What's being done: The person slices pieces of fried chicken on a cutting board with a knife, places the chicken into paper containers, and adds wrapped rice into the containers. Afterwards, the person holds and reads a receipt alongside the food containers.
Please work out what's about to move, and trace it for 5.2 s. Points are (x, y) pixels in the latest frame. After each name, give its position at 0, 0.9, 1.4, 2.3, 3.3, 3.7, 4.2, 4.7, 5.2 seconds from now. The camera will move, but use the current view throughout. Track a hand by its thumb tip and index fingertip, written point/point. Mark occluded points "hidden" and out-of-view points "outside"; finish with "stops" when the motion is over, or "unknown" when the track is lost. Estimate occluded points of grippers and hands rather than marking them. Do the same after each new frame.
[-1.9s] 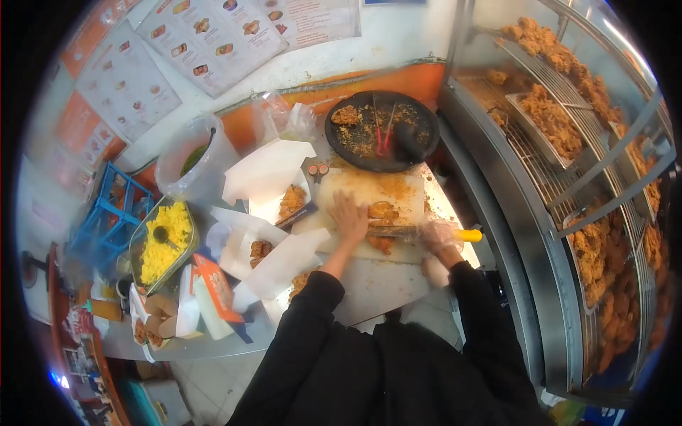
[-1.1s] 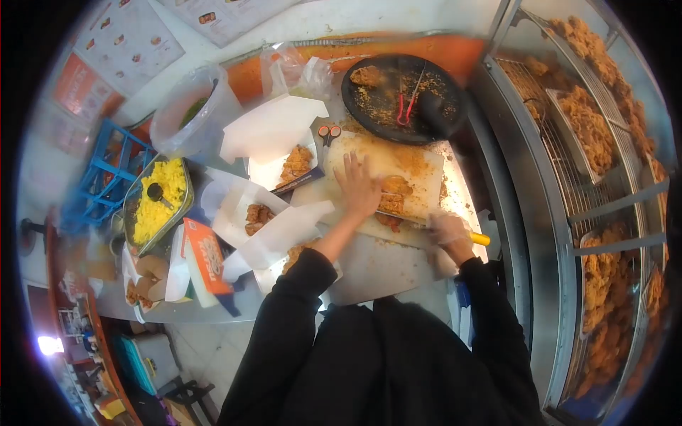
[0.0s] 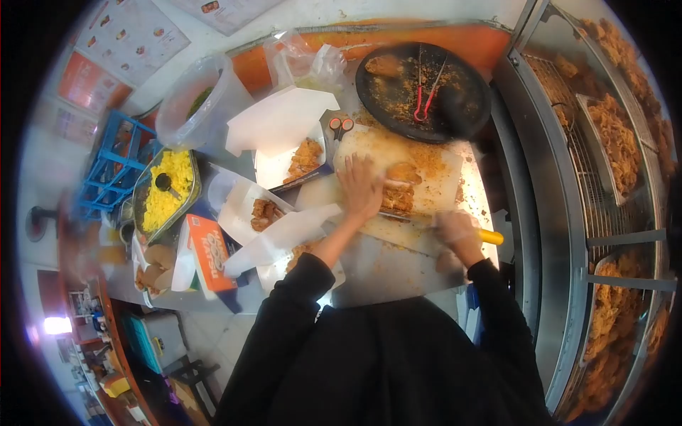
knife with yellow handle: (442, 225) (425, 155) stops
sliced fried chicken piece: (400, 190) (389, 189) (412, 198) (228, 265) (223, 272) stops
paper meal box with orange lid: (205, 256) (205, 256) (207, 264) (226, 257) (221, 263) stops
left hand: (382, 175)/(366, 154) (245, 273)/(235, 258) (193, 291)/(187, 281) (212, 294)/(204, 285) (292, 404)/(289, 389) outside unknown
right hand: (436, 228)/(442, 226) (385, 223)/(378, 177) (402, 203)/(408, 192) (222, 274)/(219, 253) (368, 402)/(418, 356) outside unknown

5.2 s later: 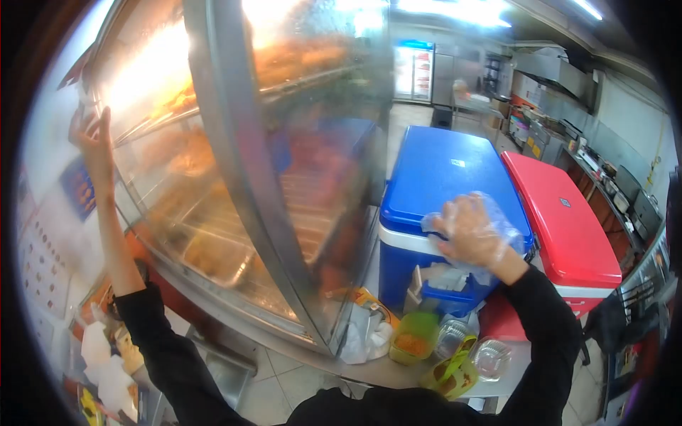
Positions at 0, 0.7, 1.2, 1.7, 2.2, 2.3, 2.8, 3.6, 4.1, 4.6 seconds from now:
blue cooler lid: (453, 181) (434, 205) (444, 167) (458, 176) (466, 194) stops
white wrapped rice ball: hidden hidden hidden hidden hidden hidden hidden (448, 143) (455, 173) (460, 181)
white wrapped rice ball: hidden hidden hidden hidden hidden hidden hidden (483, 142) (489, 151) (527, 151)
left hand: (110, 104)/(80, 109) (246, 51)/(187, 38) (226, 64)/(169, 35) (220, 62)/(172, 40) (385, 79)/outside (499, 118)/(504, 39) (490, 129)/(429, 101) (463, 163)/(451, 133) (468, 184)/(456, 160) (470, 188)/(451, 137)
right hand: (442, 239)/(439, 216) (490, 258)/(482, 238) (522, 208)/(514, 191) (515, 242)/(506, 228) (552, 178)/(550, 157) (567, 143)/(558, 135) (573, 132)/(561, 136) (470, 145)/(480, 128) (481, 155)/(485, 134) (520, 143)/(512, 140)

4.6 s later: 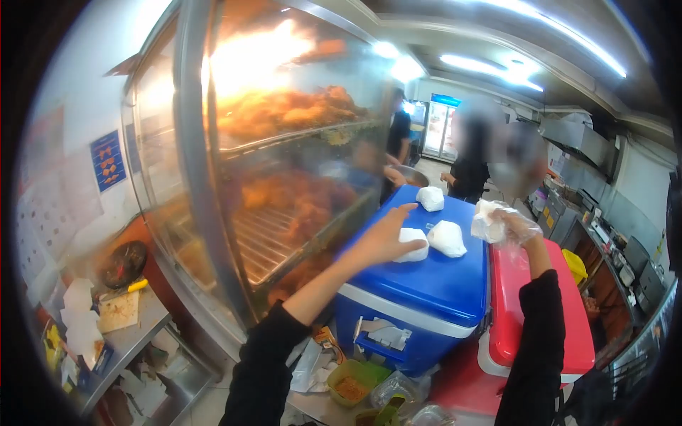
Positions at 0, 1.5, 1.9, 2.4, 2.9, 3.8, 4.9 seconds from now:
white wrapped rice ball: (411, 245) (62, 358) (72, 366) hidden hidden hidden hidden
white wrapped rice ball: (488, 222) (106, 340) (88, 355) stops
white wrapped rice ball: (430, 198) (430, 198) (430, 198) (430, 198) (430, 198) (433, 199) (382, 251)
white wrapped rice ball: (447, 239) (447, 239) (447, 239) (447, 239) (447, 239) (441, 229) (448, 277)
right hand: (491, 212)/(485, 209) (96, 328)/(106, 326) (84, 353)/(86, 346) (129, 344)/(123, 331) (385, 271)/(415, 251) (437, 230)/(441, 215) (468, 249)/(476, 222)

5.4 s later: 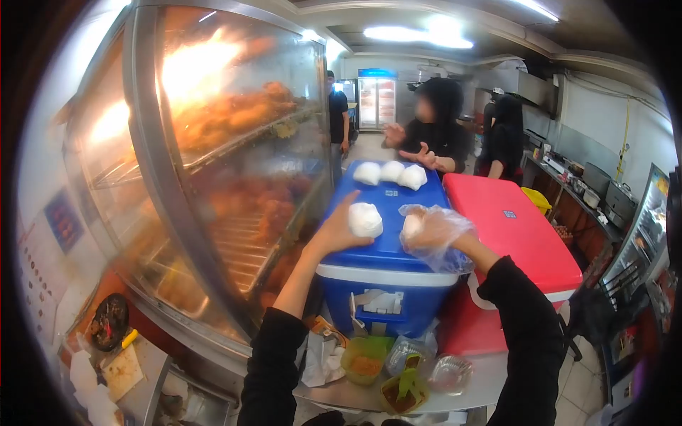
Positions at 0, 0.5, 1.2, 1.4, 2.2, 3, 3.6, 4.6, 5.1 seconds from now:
white wrapped rice ball: (364, 220) (332, 284) hidden hidden (101, 421) stops
white wrapped rice ball: (417, 227) (413, 286) (89, 378) (73, 373) hidden hidden hidden hidden hidden
sliding glass display door: (107, 234) (107, 234) (107, 234) (107, 234) (107, 234) (107, 234) (107, 234) (107, 234) (93, 223)
left hand: (372, 240)/(357, 190) (288, 299)/(319, 282) unknown
right hand: (406, 239)/(414, 210) (395, 245)/(383, 246) (83, 365)/(85, 364) (72, 375)/(70, 367) unknown

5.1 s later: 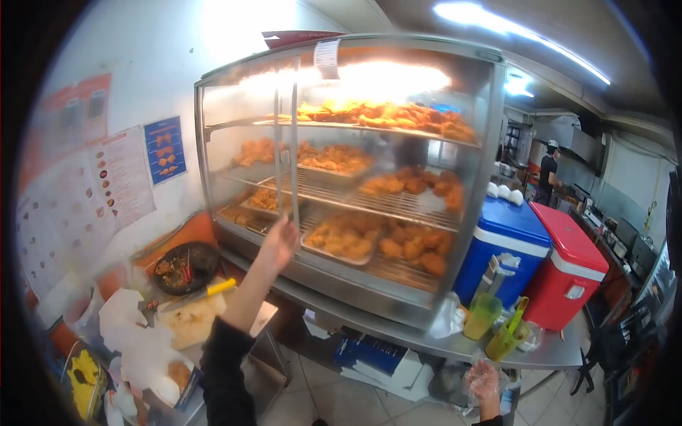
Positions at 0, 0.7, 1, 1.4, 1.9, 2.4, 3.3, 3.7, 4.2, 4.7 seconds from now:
printed paper receipt: hidden hidden hidden hidden hidden (96, 366) (82, 343) hidden hidden hidden
sliding glass display door: (256, 154) (222, 167) (205, 187) hidden hidden hidden hidden hidden hidden hidden
left hand: (283, 215)/(289, 219) (261, 186)/(262, 176) (197, 345)/(178, 338) (179, 402)/(162, 406) outside/(119, 424) (90, 365)/(91, 360) (81, 339)/(78, 330) unknown
right hand: (487, 361)/(484, 360) (402, 313)/(392, 313) (366, 315)/(360, 317) (269, 324)/(264, 328) (159, 358)/(162, 356) (128, 380)/(121, 372) (132, 382)/(124, 371) (103, 358)/(98, 349) (90, 296)/(89, 294) (85, 295)/(85, 295)

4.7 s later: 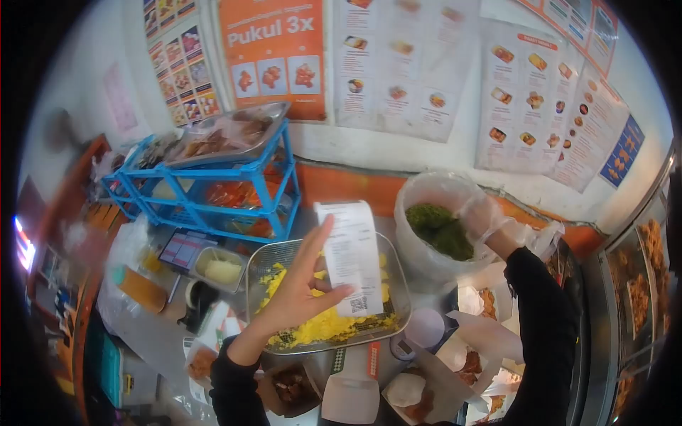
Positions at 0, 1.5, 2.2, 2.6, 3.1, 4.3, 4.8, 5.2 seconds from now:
printed paper receipt: (351, 259) (445, 274) (426, 272) (368, 302) (375, 373) (388, 346) (374, 340) (405, 368)
long black spoon: (453, 218) (529, 309) (465, 240) (491, 236) (519, 256) (529, 257) (488, 237) (505, 247)
left hand: (347, 286)/(329, 215) (443, 294)/(432, 230) (424, 299)/(402, 226) (367, 329)/(333, 256) (373, 391)/(343, 326) (391, 364)/(352, 315) (380, 355)/(338, 311) (410, 384)/(380, 335)
right hand: (473, 216)/(471, 215) (550, 318)/(551, 311) (470, 223)/(470, 223) (513, 238)/(513, 235) (544, 275)/(541, 269) (563, 260)/(559, 260) (496, 237)/(493, 233) (527, 244)/(524, 245)

